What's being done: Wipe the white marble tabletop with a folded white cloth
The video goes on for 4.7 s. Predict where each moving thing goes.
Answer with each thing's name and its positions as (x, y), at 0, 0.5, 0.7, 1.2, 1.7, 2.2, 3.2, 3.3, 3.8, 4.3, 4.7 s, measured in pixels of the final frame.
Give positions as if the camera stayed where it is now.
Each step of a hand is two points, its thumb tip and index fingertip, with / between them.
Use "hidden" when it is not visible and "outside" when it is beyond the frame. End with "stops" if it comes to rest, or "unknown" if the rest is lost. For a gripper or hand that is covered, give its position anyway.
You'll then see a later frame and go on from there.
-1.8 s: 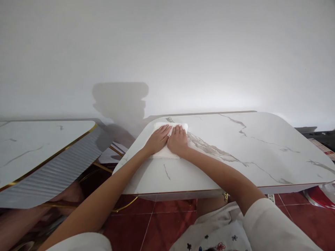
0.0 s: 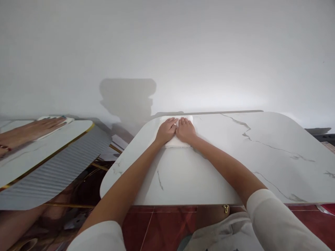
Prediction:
folded white cloth: (176, 131) (176, 123) (180, 122) (185, 122) (183, 130) (175, 147) (177, 173) (180, 168) (188, 137) (187, 124) (191, 120)
left hand: (174, 125)/(179, 119) (176, 118)/(179, 113) (180, 117)/(183, 111) (186, 117)/(189, 112) (184, 125)/(187, 118) (176, 141)/(181, 131) (177, 163)/(182, 149) (179, 159)/(184, 146) (188, 131)/(191, 124) (187, 120)/(189, 114) (193, 115)/(195, 110)
right hand: (177, 127)/(180, 119) (178, 119)/(180, 112) (182, 118)/(185, 111) (188, 118)/(191, 112) (186, 127)/(189, 119) (178, 143)/(183, 132) (180, 167)/(184, 150) (183, 163)/(187, 147) (191, 133)/(193, 125) (190, 121)/(191, 114) (195, 116)/(196, 110)

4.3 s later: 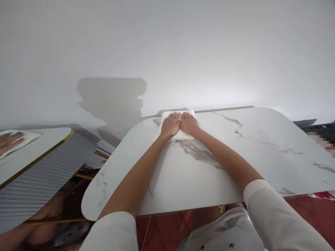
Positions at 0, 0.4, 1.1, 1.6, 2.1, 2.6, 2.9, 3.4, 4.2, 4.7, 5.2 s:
folded white cloth: (178, 125) (182, 120) (187, 124) (186, 134) (181, 153) (177, 175) (187, 169) (188, 140) (187, 122) (189, 120) (196, 122)
left hand: (178, 120)/(180, 114) (184, 115)/(185, 109) (189, 120)/(191, 112) (187, 129)/(189, 121) (180, 147)/(183, 136) (177, 166)/(179, 151) (186, 159)/(189, 145) (188, 134)/(190, 125) (188, 116)/(190, 110) (191, 113)/(193, 109) (197, 118)/(199, 111)
right hand: (181, 121)/(182, 114) (186, 116)/(187, 110) (192, 121)/(193, 113) (190, 131)/(191, 121) (183, 149)/(186, 137) (180, 169)/(181, 152) (191, 163)/(190, 147) (191, 136)/(192, 126) (190, 118)/(191, 111) (193, 115)/(194, 109) (199, 119)/(201, 111)

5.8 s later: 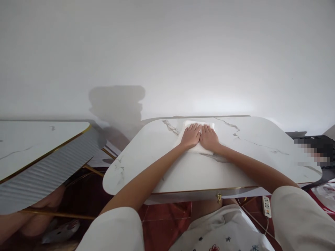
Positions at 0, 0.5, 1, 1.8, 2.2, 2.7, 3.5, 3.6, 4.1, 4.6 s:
folded white cloth: (198, 137) (192, 154) (196, 162) (203, 143) (202, 132) (199, 126) (205, 123) (205, 123) (208, 130) (209, 140)
left hand: (199, 132)/(201, 126) (192, 148)/(194, 138) (196, 156)/(197, 144) (204, 137)/(205, 130) (203, 127)/(205, 122) (201, 121)/(202, 116) (206, 119)/(207, 114) (207, 119)/(208, 114) (209, 126)/(210, 120) (210, 136)/(211, 128)
right hand: (201, 134)/(203, 126) (196, 150)/(197, 139) (199, 158)/(199, 146) (207, 139)/(207, 131) (205, 129)/(205, 122) (203, 122)/(203, 117) (208, 120)/(208, 115) (209, 120)/(209, 115) (212, 127)/(212, 121) (213, 137)/(213, 129)

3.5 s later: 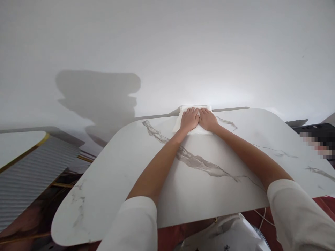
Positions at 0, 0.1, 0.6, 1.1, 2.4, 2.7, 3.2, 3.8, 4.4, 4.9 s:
folded white cloth: (196, 120) (196, 121) (200, 129) (201, 143) (212, 155) (208, 144) (204, 129) (208, 120) (216, 122) (218, 134)
left hand: (197, 115)/(198, 109) (198, 116)/(199, 109) (201, 124)/(202, 116) (202, 139)/(203, 128) (214, 150)/(213, 137) (210, 138)/(210, 128) (206, 124)/(208, 117) (209, 115)/(210, 109) (218, 117)/(219, 111) (220, 130)/(221, 121)
right hand: (200, 116)/(200, 109) (200, 117)/(201, 110) (204, 126)/(204, 117) (205, 140)/(205, 129) (217, 151)/(214, 138) (214, 139)/(211, 128) (209, 125)/(209, 117) (212, 116)/(211, 109) (221, 119)/(220, 112) (223, 131)/(222, 122)

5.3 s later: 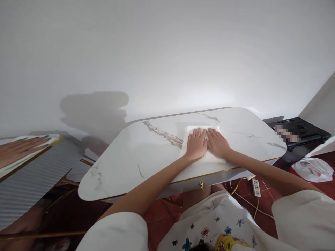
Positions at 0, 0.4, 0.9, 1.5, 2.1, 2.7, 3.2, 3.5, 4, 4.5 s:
folded white cloth: (204, 144) (204, 159) (216, 156) (212, 129) (208, 121) (205, 117) (209, 118) (210, 122) (212, 133) (215, 149)
left hand: (204, 139)/(205, 130) (204, 153)/(204, 140) (219, 148)/(218, 137) (212, 124)/(212, 118) (208, 117)/(209, 112) (206, 112)/(206, 108) (210, 113)/(210, 109) (211, 118)/(211, 112) (214, 127)/(213, 120) (217, 143)/(216, 132)
right hand: (208, 140)/(206, 130) (209, 154)/(205, 142) (221, 150)/(217, 139) (215, 126)/(213, 119) (211, 118)/(209, 112) (208, 113)/(206, 109) (211, 115)/(210, 109) (214, 119)/(212, 113) (216, 129)/(214, 121) (219, 144)/(215, 133)

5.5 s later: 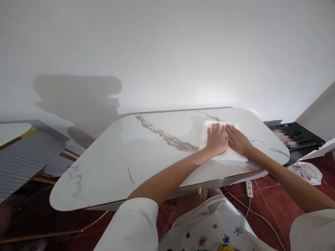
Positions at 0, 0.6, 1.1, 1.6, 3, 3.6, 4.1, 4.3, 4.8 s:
folded white cloth: (222, 141) (218, 122) (215, 115) (216, 114) (228, 144) (239, 153) (234, 132) (231, 127) (227, 119)
left hand: (226, 136)/(224, 126) (220, 117)/(220, 112) (217, 109)/(217, 106) (219, 110)/(218, 105) (231, 140)/(230, 130) (243, 148)/(240, 135) (238, 128)/(236, 121) (235, 123)/(234, 116) (230, 115)/(230, 110)
right hand: (227, 137)/(224, 127) (221, 118)/(218, 113) (218, 110)/(217, 107) (220, 111)/(218, 106) (233, 140)/(230, 130) (244, 147)/(240, 136) (239, 129)/(236, 121) (237, 124)/(233, 117) (232, 116)/(229, 111)

